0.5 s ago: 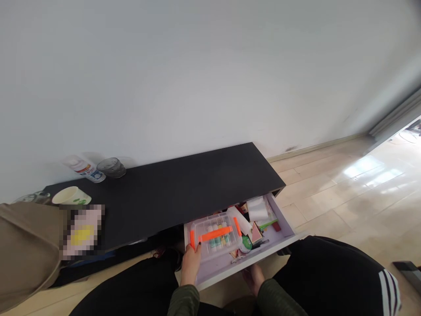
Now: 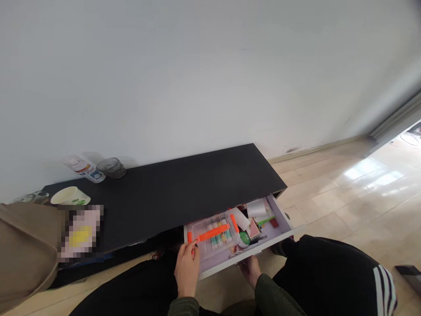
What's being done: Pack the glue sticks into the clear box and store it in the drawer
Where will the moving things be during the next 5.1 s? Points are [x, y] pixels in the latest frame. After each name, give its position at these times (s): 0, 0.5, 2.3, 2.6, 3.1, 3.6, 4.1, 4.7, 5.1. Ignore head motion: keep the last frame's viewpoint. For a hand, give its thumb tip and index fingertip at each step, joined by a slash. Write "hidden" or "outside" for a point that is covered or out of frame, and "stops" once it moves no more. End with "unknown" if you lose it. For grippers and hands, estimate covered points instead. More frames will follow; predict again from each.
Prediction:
clear plastic box with orange latches: [213, 237] [213, 237] [213, 237] [213, 237] [214, 248] [247, 238] [226, 194] [214, 185] [200, 178]
clear lid with orange handle: [213, 233] [213, 233] [213, 233] [213, 233] [212, 247] [242, 236] [224, 186] [211, 177] [212, 176]
white drawer: [247, 252] [235, 216] hidden [241, 228] [244, 262] [239, 251] [232, 214] stops
yellow glue stick: [219, 239] hidden hidden hidden [223, 252] [252, 248] [219, 201] [200, 179] [205, 174]
green glue stick: [228, 235] hidden hidden hidden [230, 243] [261, 232] [230, 193] [215, 185] [223, 182]
green glue stick: [214, 241] hidden hidden hidden [219, 250] [218, 229] [216, 199] [202, 186] [176, 187]
green glue stick: hidden hidden hidden hidden [213, 253] [211, 232] [210, 201] [196, 188] [175, 189]
left hand: [195, 247]/[197, 242] [205, 256]/[209, 250] [188, 265]/[189, 261] [198, 262]/[199, 250] [223, 276]/[224, 286] [220, 266]/[225, 268] [189, 201]/[195, 203] [187, 178]/[189, 178] [183, 179]/[188, 184]
right hand: [241, 245]/[244, 253] [231, 221]/[232, 220] unknown

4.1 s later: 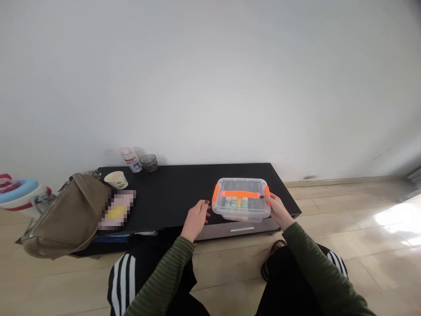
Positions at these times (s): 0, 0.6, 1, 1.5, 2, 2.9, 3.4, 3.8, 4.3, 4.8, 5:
clear plastic box with orange latches: [241, 203] [229, 192] [207, 182] stops
clear lid with orange handle: [241, 194] [229, 187] [229, 185] [228, 187] [267, 167] [261, 180] stops
yellow glue stick: [239, 203] [226, 179] [231, 177] [231, 177] [231, 177] [231, 177] [212, 189] [207, 169] [225, 200] [240, 198] [247, 190]
green glue stick: [245, 204] [231, 194] [238, 192] [238, 192] [238, 192] [238, 192] [218, 189] [217, 168] [232, 200] [243, 195] [251, 189]
green glue stick: [234, 204] [221, 194] [202, 190] stops
green glue stick: [228, 204] [215, 193] [199, 189] stops
yellow glue cap: hidden hidden hidden hidden [222, 185] [222, 185] [214, 192] [210, 172] hidden hidden hidden
white glue cap: hidden hidden hidden hidden [226, 182] [226, 182] [216, 187] [212, 164] [226, 198] [226, 192] [236, 197]
left hand: [207, 203]/[211, 206] [208, 182]/[208, 183] [205, 182]/[208, 188] [203, 185]/[206, 190] [193, 184]/[198, 188] [215, 198]/[216, 197] [217, 201]/[216, 202] [211, 194]/[210, 187] [226, 198]/[225, 193] [227, 192]/[227, 191] [238, 197]/[234, 195]
right hand: [261, 197]/[261, 196] [250, 182]/[254, 191] [253, 181]/[249, 187] [246, 180]/[242, 176] [282, 168]/[290, 164] [241, 181]/[235, 178] [208, 191]/[213, 188] [216, 180]/[219, 169] [227, 203]/[230, 199] [244, 200]/[247, 195] [248, 199]/[254, 193]

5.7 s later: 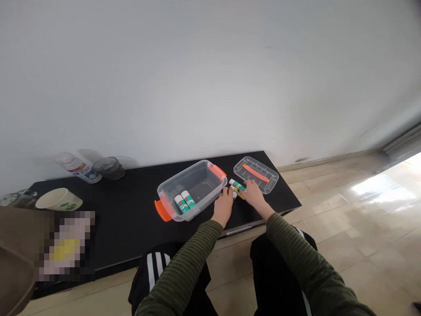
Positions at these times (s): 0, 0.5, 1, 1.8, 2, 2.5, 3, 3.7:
green glue stick: [188, 200] [188, 200] [196, 202] [210, 207] [219, 212] [231, 202] [254, 174] [240, 182]
green glue stick: [182, 205] [182, 205] [193, 209] [210, 216] [221, 221] [232, 211] [253, 179] [239, 186]
white glue cap: hidden hidden hidden hidden hidden hidden [228, 209] [229, 200]
left hand: [231, 200]/[231, 192] [224, 218]/[228, 207] [207, 222]/[212, 214] [189, 201]/[210, 206] [214, 208]/[216, 210] [223, 201]/[224, 205] [228, 209]/[224, 208] [231, 209]/[227, 197]
right hand: [241, 190]/[244, 184] [207, 192]/[202, 189] unknown

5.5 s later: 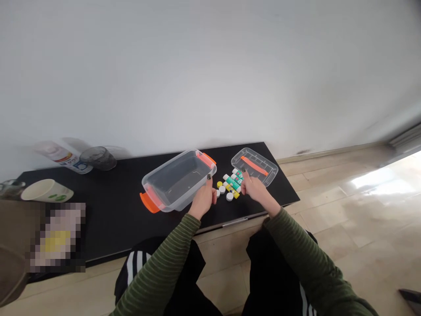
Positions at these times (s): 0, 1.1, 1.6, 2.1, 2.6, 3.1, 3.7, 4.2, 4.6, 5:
green glue stick: [239, 174] [242, 173] [237, 186] [245, 190] [248, 192] [252, 179] stops
white glue cap: [230, 197] [230, 197] [230, 197] [230, 197] [230, 197] [230, 197] [227, 194] [224, 184] [219, 181] [220, 182]
white glue cap: [218, 193] [214, 187] [221, 181] [229, 186] [231, 186] [242, 175] stops
left hand: [211, 179]/[214, 203] [217, 188]/[214, 189] [219, 181]/[220, 182] [225, 183]/[227, 183] [231, 186]/[230, 184] [229, 201]/[230, 195] [226, 198]/[227, 194] [223, 183]/[223, 180] [215, 181]/[219, 179] [217, 180]/[218, 176]
right hand: [241, 173]/[243, 194] [245, 176]/[247, 174] [241, 192]/[240, 188] [246, 195]/[243, 186] [244, 196]/[239, 192] [250, 182]/[251, 180] [243, 186]/[243, 183] [242, 187]/[244, 185] [242, 192]/[239, 185] [240, 193]/[237, 187]

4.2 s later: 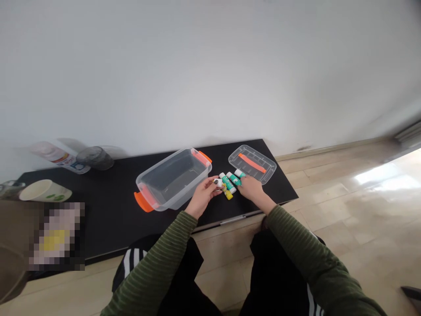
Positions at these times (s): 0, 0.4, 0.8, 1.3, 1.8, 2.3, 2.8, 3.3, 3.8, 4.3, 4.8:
white glue cap: [218, 183] [214, 180] [216, 180] [219, 182] [230, 172] stops
white glue cap: [218, 189] [218, 189] [218, 189] [218, 189] [218, 189] [218, 189] [217, 192] [218, 194] [215, 180] [221, 181] [221, 183]
left hand: [219, 181]/[219, 178] [211, 179]/[215, 178] [212, 178]/[214, 175] [218, 180]/[218, 177] [219, 187]/[220, 178] [216, 193]/[218, 190] [218, 195]/[217, 191] [219, 197]/[218, 194] [218, 180]/[216, 180] [220, 179]/[222, 176] [221, 182]/[223, 177]
right hand: [240, 185]/[241, 183] [238, 190]/[236, 184] [236, 192]/[234, 185] [235, 193]/[232, 186] [241, 184]/[243, 182] [241, 186]/[243, 183] [230, 185]/[233, 183] [226, 184]/[229, 183] [237, 186]/[237, 182] [238, 191]/[235, 184] [236, 194]/[234, 189]

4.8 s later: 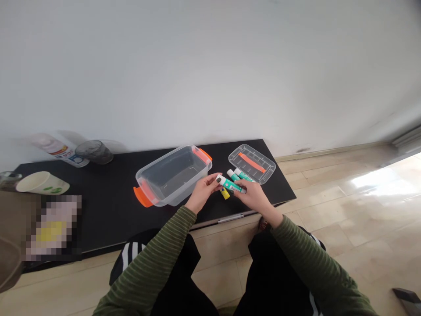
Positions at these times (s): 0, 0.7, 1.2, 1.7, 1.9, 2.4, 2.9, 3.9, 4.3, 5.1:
clear plastic box with orange latches: [174, 176] [174, 176] [174, 176] [174, 176] [174, 176] [174, 176] [174, 176] [183, 174] [195, 195] [200, 197]
yellow glue stick: [224, 193] [224, 193] [224, 193] [220, 187] [223, 186] [229, 186] [225, 189] [201, 191] [165, 207] [162, 239]
yellow glue cap: [214, 181] [214, 181] [213, 182] [213, 182] [214, 180] [217, 181] [217, 186] [210, 172] [180, 182] [172, 216]
left hand: [221, 180]/[223, 175] [210, 184]/[217, 176] [211, 186]/[215, 183] [211, 183]/[214, 181] [212, 182]/[214, 179] [219, 180]/[217, 180] [219, 187]/[218, 184] [153, 181]/[148, 167] [163, 206]/[161, 187] [167, 204]/[163, 188]
right hand: [235, 192]/[233, 187] [233, 185]/[236, 182] [230, 187]/[232, 182] [224, 194]/[227, 192] [227, 192]/[229, 191] [235, 188]/[232, 184] [234, 191]/[228, 185] [212, 190]/[212, 186] [191, 202]/[192, 195] [185, 211]/[184, 205]

